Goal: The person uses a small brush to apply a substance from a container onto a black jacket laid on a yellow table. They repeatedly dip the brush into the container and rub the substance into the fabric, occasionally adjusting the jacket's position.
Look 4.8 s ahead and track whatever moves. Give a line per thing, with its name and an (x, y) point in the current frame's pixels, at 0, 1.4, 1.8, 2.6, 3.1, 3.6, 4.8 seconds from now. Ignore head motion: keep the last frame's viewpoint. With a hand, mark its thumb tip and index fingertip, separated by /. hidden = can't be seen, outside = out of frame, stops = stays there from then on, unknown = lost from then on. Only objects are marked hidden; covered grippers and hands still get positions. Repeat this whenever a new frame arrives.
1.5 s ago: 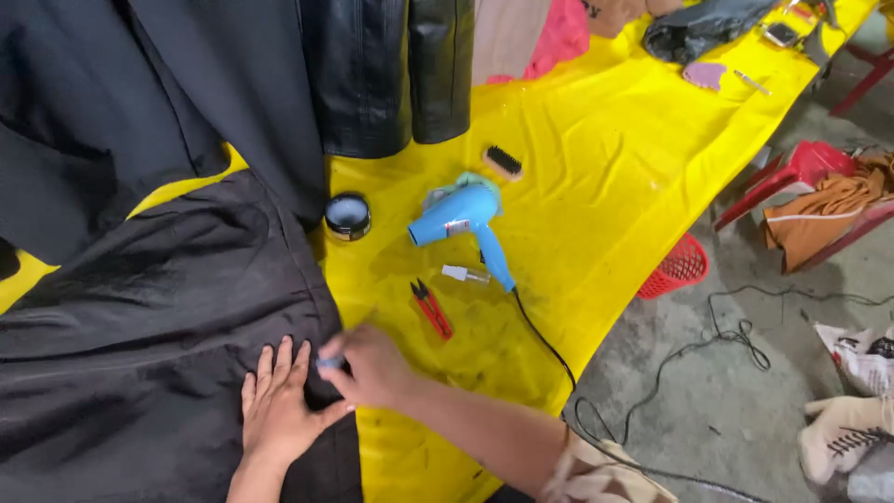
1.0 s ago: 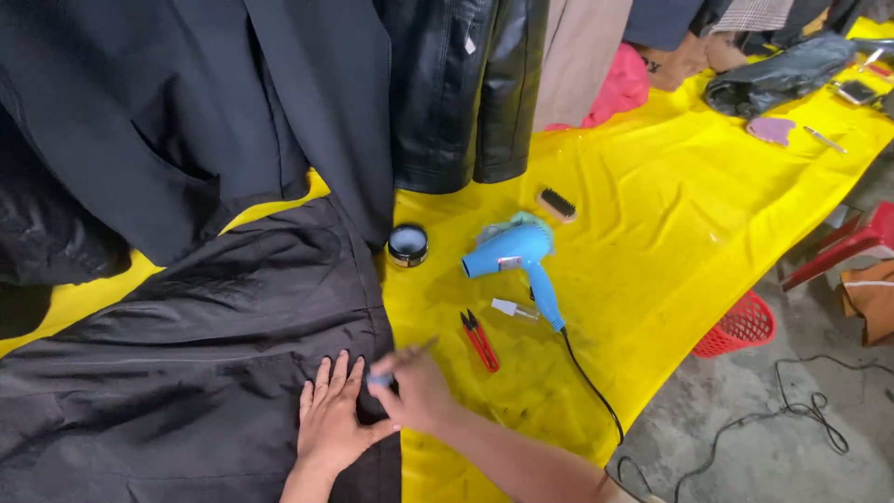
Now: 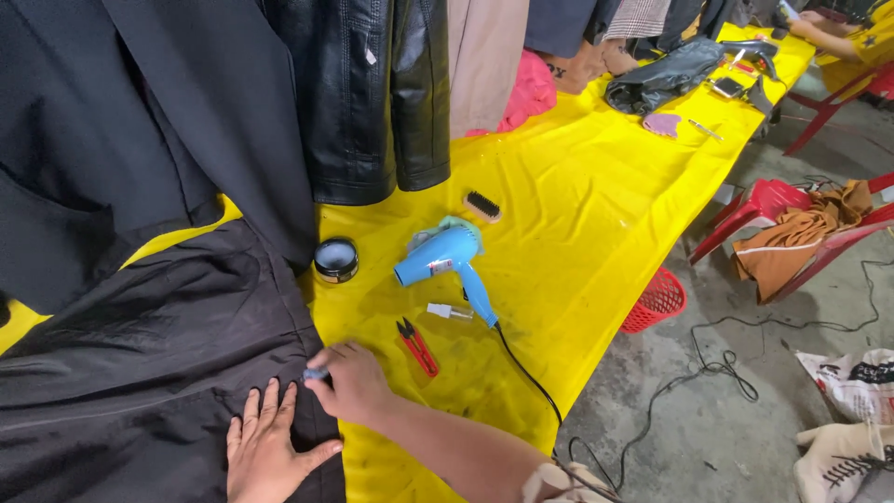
thin brush with blue cloth tip: (321, 372) (335, 381) (325, 375) (333, 405) (341, 401) (324, 352) (320, 367)
left hand: (345, 432)/(293, 385) (342, 437)/(296, 383) (341, 439)/(293, 387) (341, 444)/(294, 387) (340, 447)/(297, 391) (337, 454)/(293, 396) (340, 459)/(293, 400)
right hand: (309, 382)/(313, 368) (308, 410)/(315, 393) (301, 387)/(310, 392) (318, 413)/(319, 416) (332, 402)/(331, 414) (306, 364)/(307, 373) (295, 378)/(302, 365)

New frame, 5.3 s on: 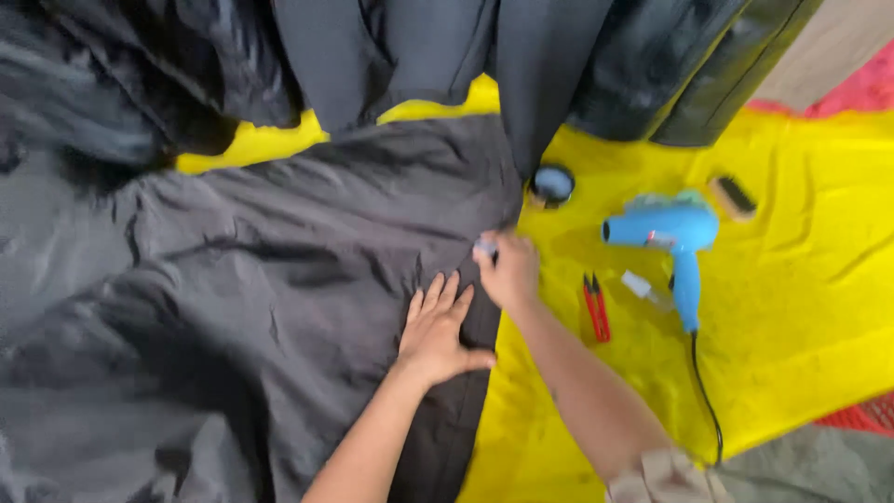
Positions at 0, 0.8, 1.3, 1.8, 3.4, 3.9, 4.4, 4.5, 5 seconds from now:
thin brush with blue cloth tip: (492, 247) (539, 263) (497, 277) (488, 254) (522, 308) (513, 344) (515, 338) (514, 338) (647, 224)
black nylon jacket: (217, 328) (217, 328) (217, 328) (217, 328) (220, 342) (203, 354) (175, 375) (206, 341) (206, 341)
left hand: (500, 367)/(472, 296) (496, 343)/(469, 287) (499, 339)/(466, 286) (498, 342)/(453, 278) outside unknown
right hand: (475, 265)/(484, 253) (492, 266)/(504, 254) (483, 278)/(487, 278) (473, 277)/(481, 271) (471, 354)/(473, 340) (468, 384)/(475, 369) (470, 377)/(475, 365) (474, 377)/(477, 369) (589, 210)/(587, 209)

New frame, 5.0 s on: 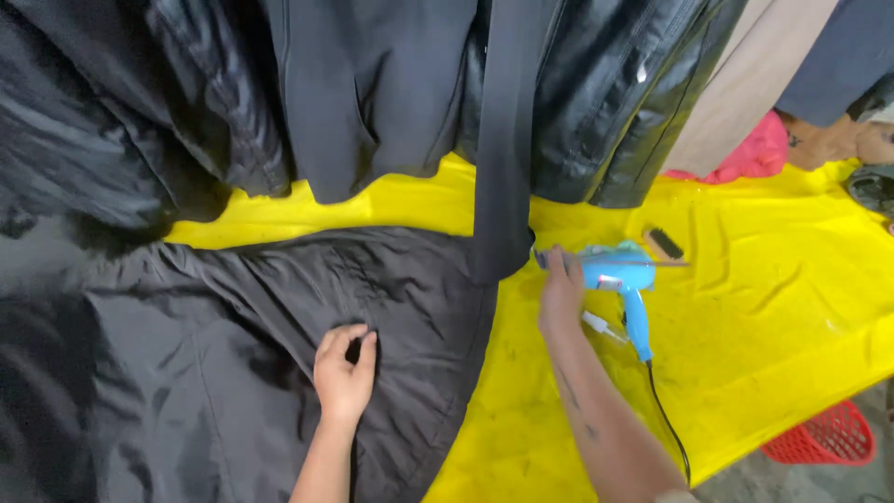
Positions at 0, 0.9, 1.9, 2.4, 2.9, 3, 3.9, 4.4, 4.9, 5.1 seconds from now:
thin brush with blue cloth tip: (598, 263) (561, 211) (534, 206) (497, 299) (488, 312) (489, 312) (494, 327) (480, 312) (466, 368) (485, 309)
black nylon jacket: (210, 384) (210, 384) (210, 384) (210, 384) (210, 384) (220, 401) (239, 414) (232, 422) stops
left hand: (367, 338)/(364, 330) (348, 350)/(347, 345) (349, 348)/(346, 346) (353, 348)/(349, 348) (397, 368)/(341, 335) (407, 361)/(348, 327) (369, 278)/(358, 284) (441, 415)/(429, 375) (445, 445)/(423, 372) (447, 445)/(422, 373)
right hand: (550, 253)/(550, 255) (524, 225)/(533, 228) (511, 226)/(517, 229) (470, 323)/(472, 305) (458, 341)/(460, 329) (458, 340)/(461, 329) (461, 361)/(462, 352) (452, 352)/(463, 343) (445, 383)/(460, 380) (458, 336)/(472, 334)

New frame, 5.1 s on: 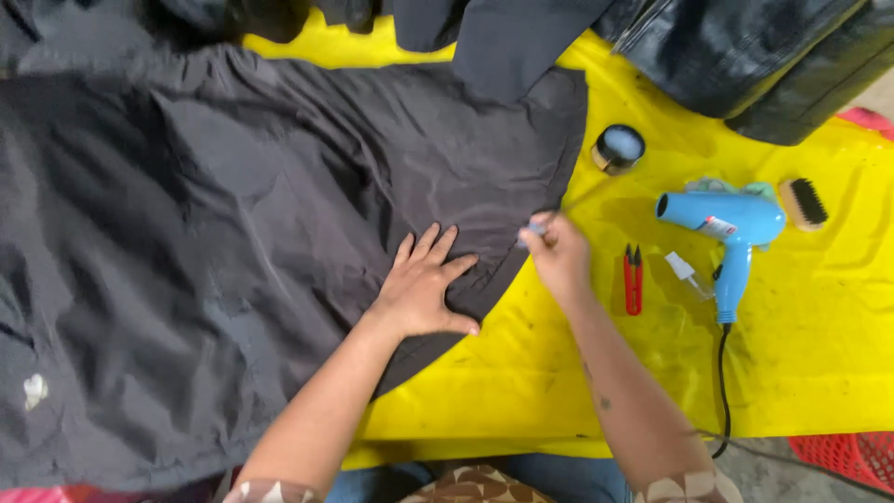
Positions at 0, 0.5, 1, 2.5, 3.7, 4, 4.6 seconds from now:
thin brush with blue cloth tip: (562, 210) (577, 204) (546, 239) (515, 293) (527, 299) (596, 242) (618, 252)
black nylon jacket: (244, 251) (244, 251) (244, 251) (244, 251) (244, 251) (273, 252) (255, 263)
left hand: (481, 333)/(474, 257) (483, 337)/(484, 258) (488, 330)/(484, 258) (491, 328)/(474, 261) (490, 332)/(474, 259) (443, 349)/(434, 270) (495, 263)/(499, 237)
right hand: (521, 231)/(537, 233) (538, 228)/(548, 228) (509, 261)/(510, 258) (499, 295)/(504, 281) (501, 296)/(525, 312) (541, 256)/(548, 246) (561, 248)/(566, 235)

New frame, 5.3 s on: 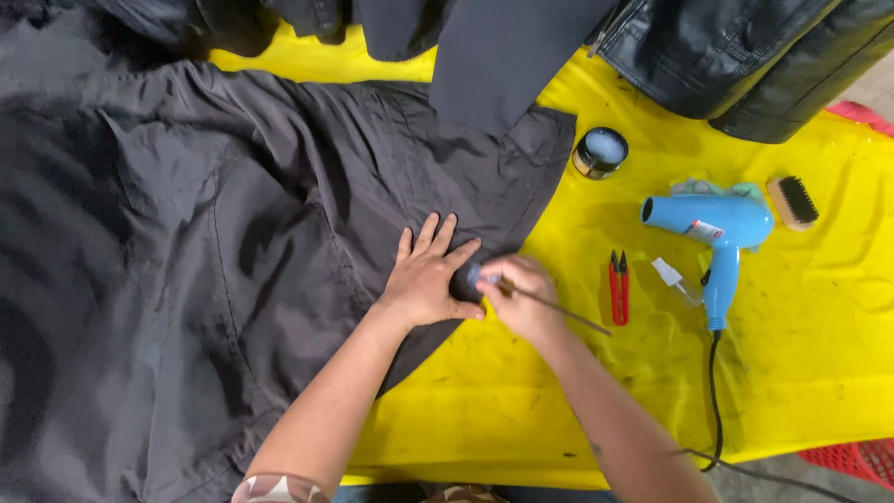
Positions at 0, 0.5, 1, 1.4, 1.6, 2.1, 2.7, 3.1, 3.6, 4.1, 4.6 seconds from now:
thin brush with blue cloth tip: (528, 295) (529, 311) (497, 291) (556, 250) (527, 291) (508, 295) (523, 274) (522, 279) (682, 142) (648, 111) (656, 111)
left hand: (484, 318)/(479, 245) (475, 301)/(478, 249) (480, 308)/(477, 244) (486, 313)/(479, 243) (484, 314)/(479, 243) (485, 315)/(480, 243) (486, 317)/(476, 236) (486, 318)/(474, 234) (491, 307)/(475, 234) stops
right hand: (476, 284)/(479, 275) (477, 295)/(481, 283) (476, 289)/(479, 277) (500, 254)/(504, 243) (480, 287)/(485, 278) (483, 291)/(486, 279) (475, 274)/(482, 266) (480, 278)/(485, 269) (631, 138)/(635, 123) (605, 135)/(609, 130) (605, 130)/(606, 131)

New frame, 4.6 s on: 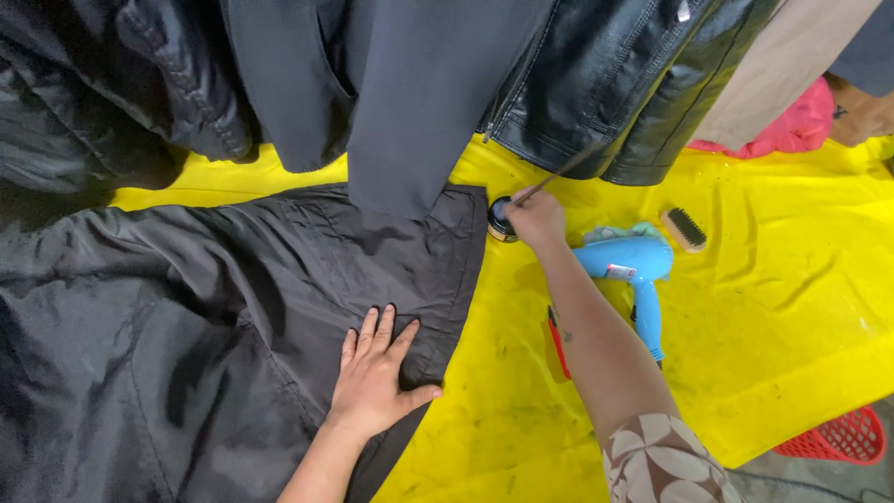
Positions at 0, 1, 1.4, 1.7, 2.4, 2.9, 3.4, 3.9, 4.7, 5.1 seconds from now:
thin brush with blue cloth tip: (546, 180) (509, 335) (484, 327) (472, 340) (478, 301) (495, 303) (489, 378) (520, 322) (493, 312) (461, 367)
right hand: (509, 202)/(510, 202) (446, 335)/(452, 322) (432, 327)/(436, 312) (424, 331)/(428, 318) (444, 307)/(448, 296) (455, 294)/(460, 286) (434, 371)/(437, 357) (467, 312)/(473, 302) (457, 305)/(464, 295) (426, 367)/(432, 355)

